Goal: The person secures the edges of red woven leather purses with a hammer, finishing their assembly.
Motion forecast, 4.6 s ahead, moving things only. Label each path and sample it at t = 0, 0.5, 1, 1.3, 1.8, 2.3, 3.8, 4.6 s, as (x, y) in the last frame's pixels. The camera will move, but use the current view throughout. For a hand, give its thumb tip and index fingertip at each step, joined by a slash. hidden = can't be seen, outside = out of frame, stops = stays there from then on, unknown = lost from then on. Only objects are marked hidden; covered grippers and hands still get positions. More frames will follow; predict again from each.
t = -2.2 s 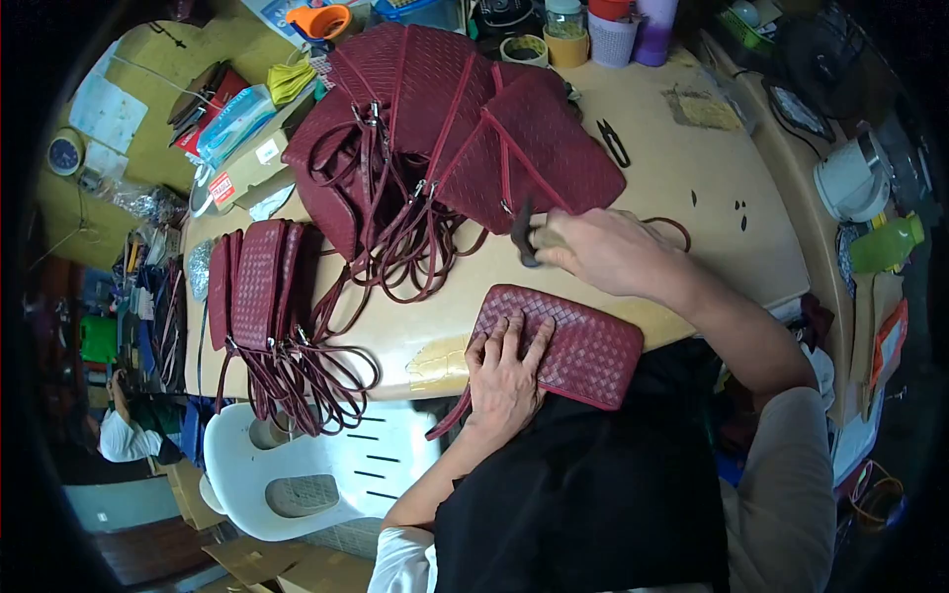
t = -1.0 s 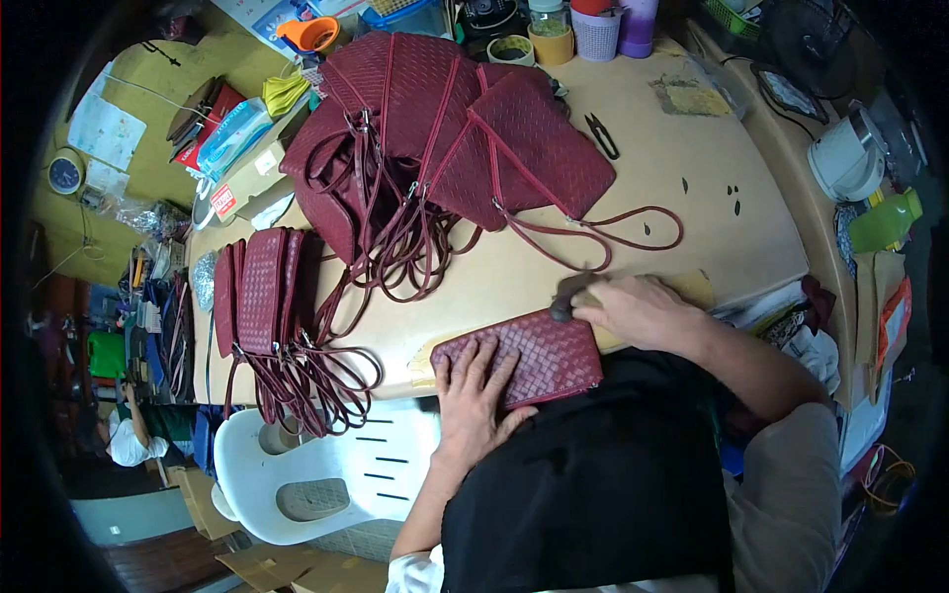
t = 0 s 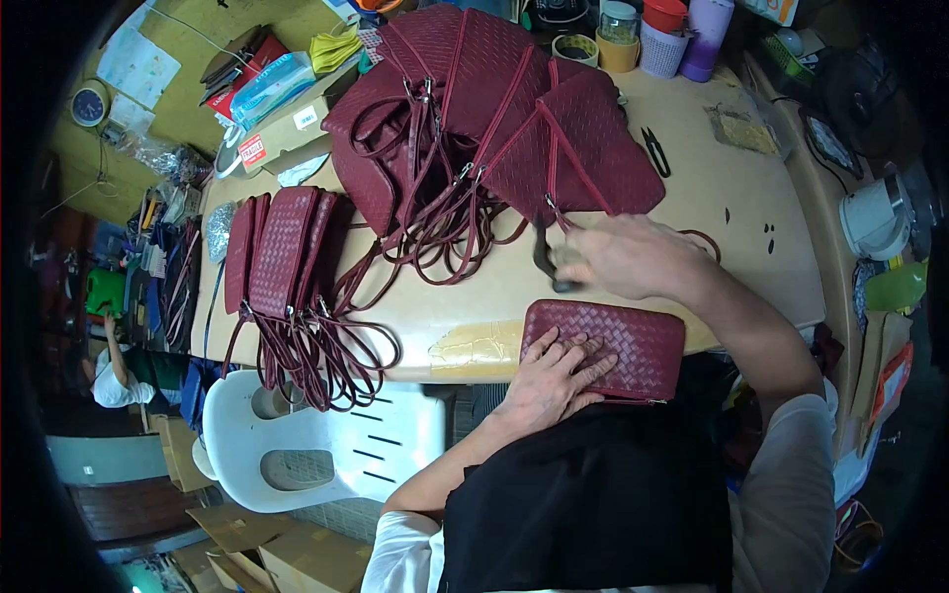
wooden-handled hammer: (565, 258) (574, 277) (566, 283) (725, 186) (739, 221) (739, 221) (739, 221) (606, 271)
red woven leather purse: (603, 350) (604, 353) (603, 355) (603, 352) (611, 364) (610, 374) (583, 351) (573, 334)
left hand: (599, 398)/(615, 356) (601, 394)/(617, 355) (599, 395)/(613, 356) (536, 337)/(517, 308) (548, 342)/(543, 332) (562, 356)/(553, 352) (512, 334)/(504, 322) (565, 380)/(544, 335)
right hand: (565, 286)/(568, 271) (562, 286)/(575, 274) (555, 283)/(571, 275) (715, 185)/(724, 178) (568, 333)/(566, 317) (575, 331)/(577, 327) (646, 307)/(652, 313) (622, 277)/(613, 250)

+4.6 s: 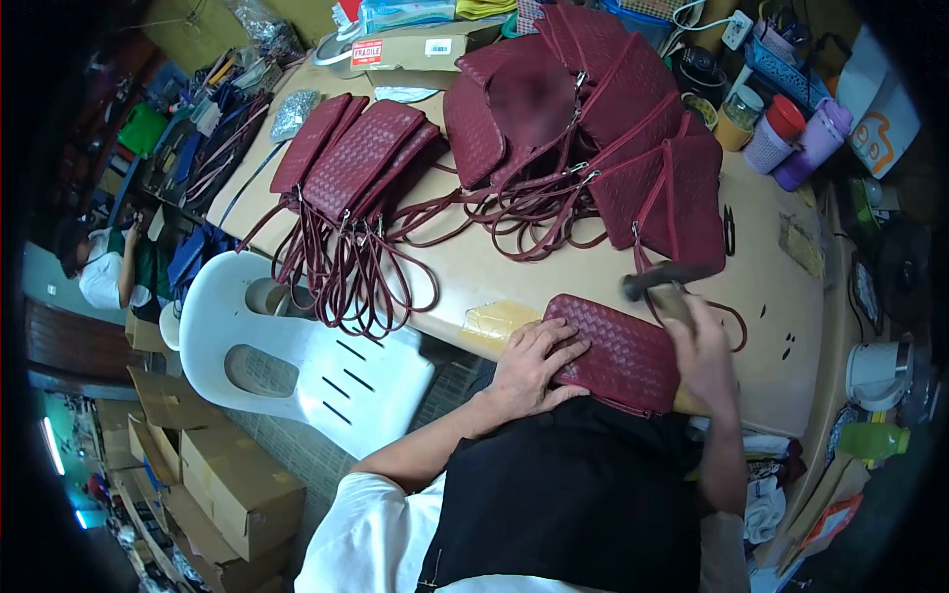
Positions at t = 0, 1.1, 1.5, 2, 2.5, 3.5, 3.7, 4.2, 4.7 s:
wooden-handled hammer: (675, 308) (598, 297) (577, 290) (729, 323) (774, 337) stops
red woven leather purse: (611, 353) (611, 358) (618, 359) (634, 357) (632, 363) (631, 351) (630, 351) (620, 354) (573, 302)
left hand: (585, 391)/(586, 342) (589, 388)/(589, 342) (588, 389)/(590, 342) (577, 359)/(572, 314) (564, 311)/(558, 305) (560, 300)/(554, 306) (558, 301)/(555, 300) (560, 303)/(560, 306) (609, 400)/(618, 353)
right hand: (676, 320)/(676, 295) (605, 292)/(621, 283) (583, 312)/(606, 301) (730, 329)/(742, 319) (703, 342)/(708, 335) (685, 323)/(679, 330) (686, 325)/(680, 332) (684, 326)/(678, 333) (653, 326)/(641, 320)

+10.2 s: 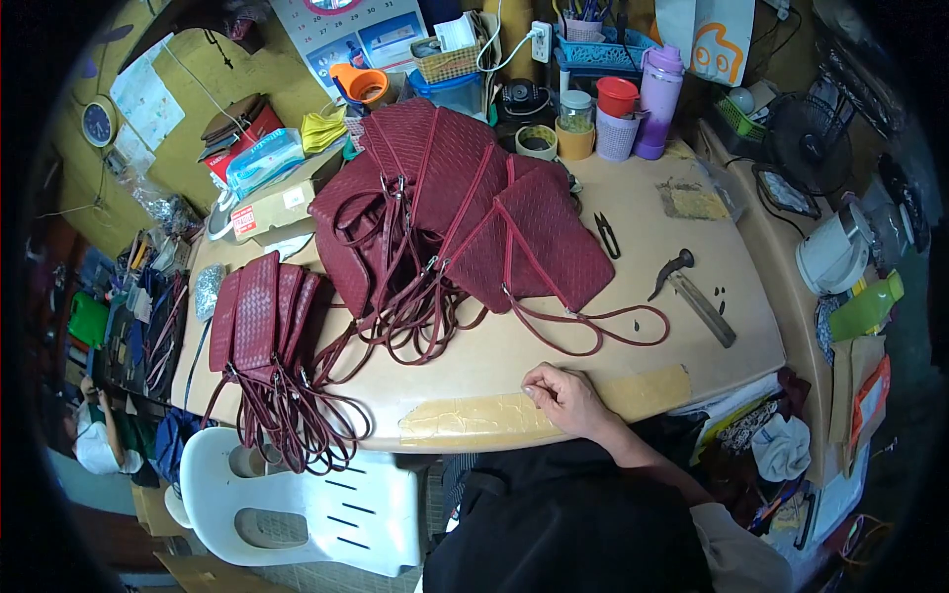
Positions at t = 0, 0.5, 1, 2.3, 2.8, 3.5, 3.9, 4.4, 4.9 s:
wooden-handled hammer: (698, 301) (698, 301) (698, 301) (698, 301) (698, 301) (698, 301) (698, 301) (698, 301) (689, 281)
red woven leather purse: (556, 239) (556, 239) (556, 239) (552, 231) (560, 360) (567, 409) (521, 417) (544, 421) (551, 403)
right hand: (528, 389)/(529, 386) (528, 391)/(529, 387) (528, 388)/(529, 385) (565, 292)/(583, 259) (623, 373)/(607, 370) (615, 388)/(600, 391) (589, 398)/(586, 376) (612, 365)/(616, 369) (686, 291)/(689, 290)

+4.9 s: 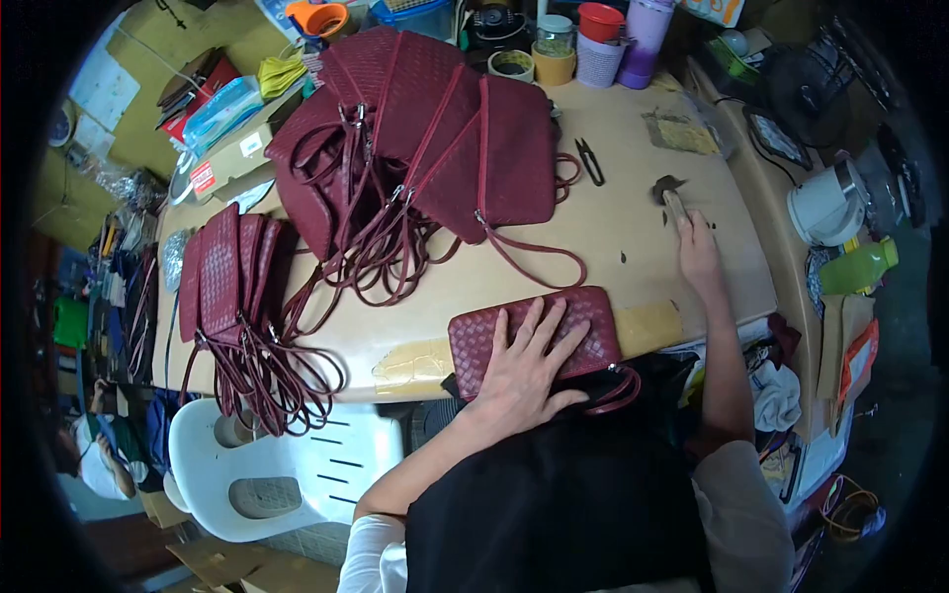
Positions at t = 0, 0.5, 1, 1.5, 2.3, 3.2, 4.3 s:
wooden-handled hammer: (679, 213) (659, 286) (636, 324) (626, 326) (469, 314) (668, 247) (668, 247)
red woven leather purse: (534, 342) (531, 359) (531, 368) (520, 367) (497, 373) (551, 276) (482, 319)
left hand: (579, 388)/(579, 322) (569, 383)/(570, 319) (544, 347)/(539, 316) (525, 391)/(520, 365) (476, 412)/(443, 372) (516, 369)/(471, 305) (509, 374)/(492, 350)
right hand: (676, 224)/(679, 224) (649, 294)/(650, 279) (637, 330)/(650, 320) (619, 338)/(630, 315) (473, 322)/(480, 299) (570, 320)/(570, 289) (540, 384)/(545, 390)

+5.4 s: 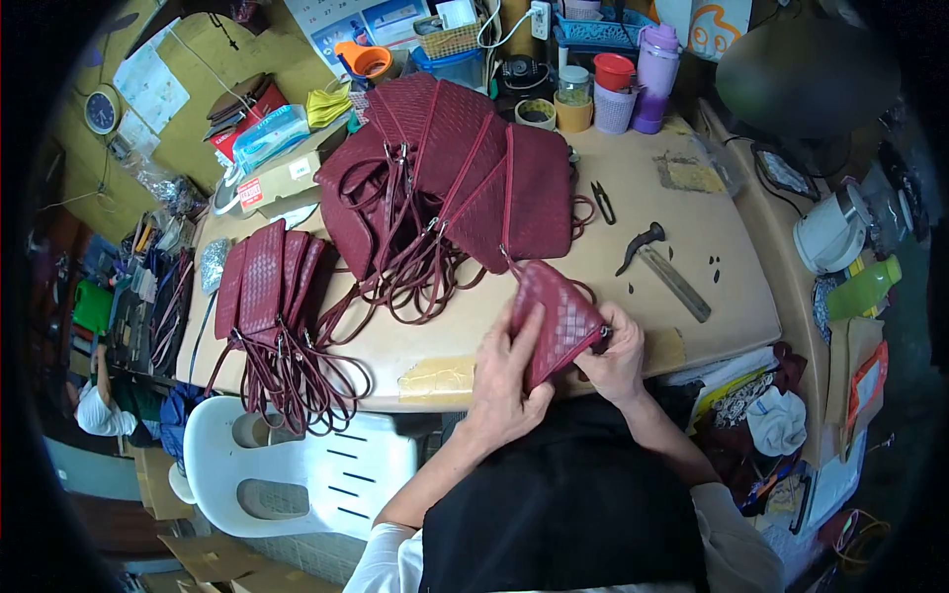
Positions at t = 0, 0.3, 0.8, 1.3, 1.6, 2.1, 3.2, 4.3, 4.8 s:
red woven leather purse: (555, 320) (557, 369) (584, 399) (595, 383) (589, 400) (583, 402) (575, 399) (587, 403) (560, 364)
left hand: (556, 381)/(532, 309) (566, 394)/(581, 354) (582, 449)/(606, 423) (603, 456)/(631, 408) (555, 351)/(561, 340) (568, 356)/(563, 365) (556, 342)/(553, 340) (571, 346)/(559, 370) (539, 325)/(537, 319)
right hand: (567, 342)/(579, 315) (563, 339)/(565, 308) (556, 390)/(543, 363) (564, 351)/(562, 324) (573, 339)/(579, 325) (564, 351)/(569, 330) (567, 335)/(556, 319) (572, 351)/(566, 322) (603, 364)/(587, 320)

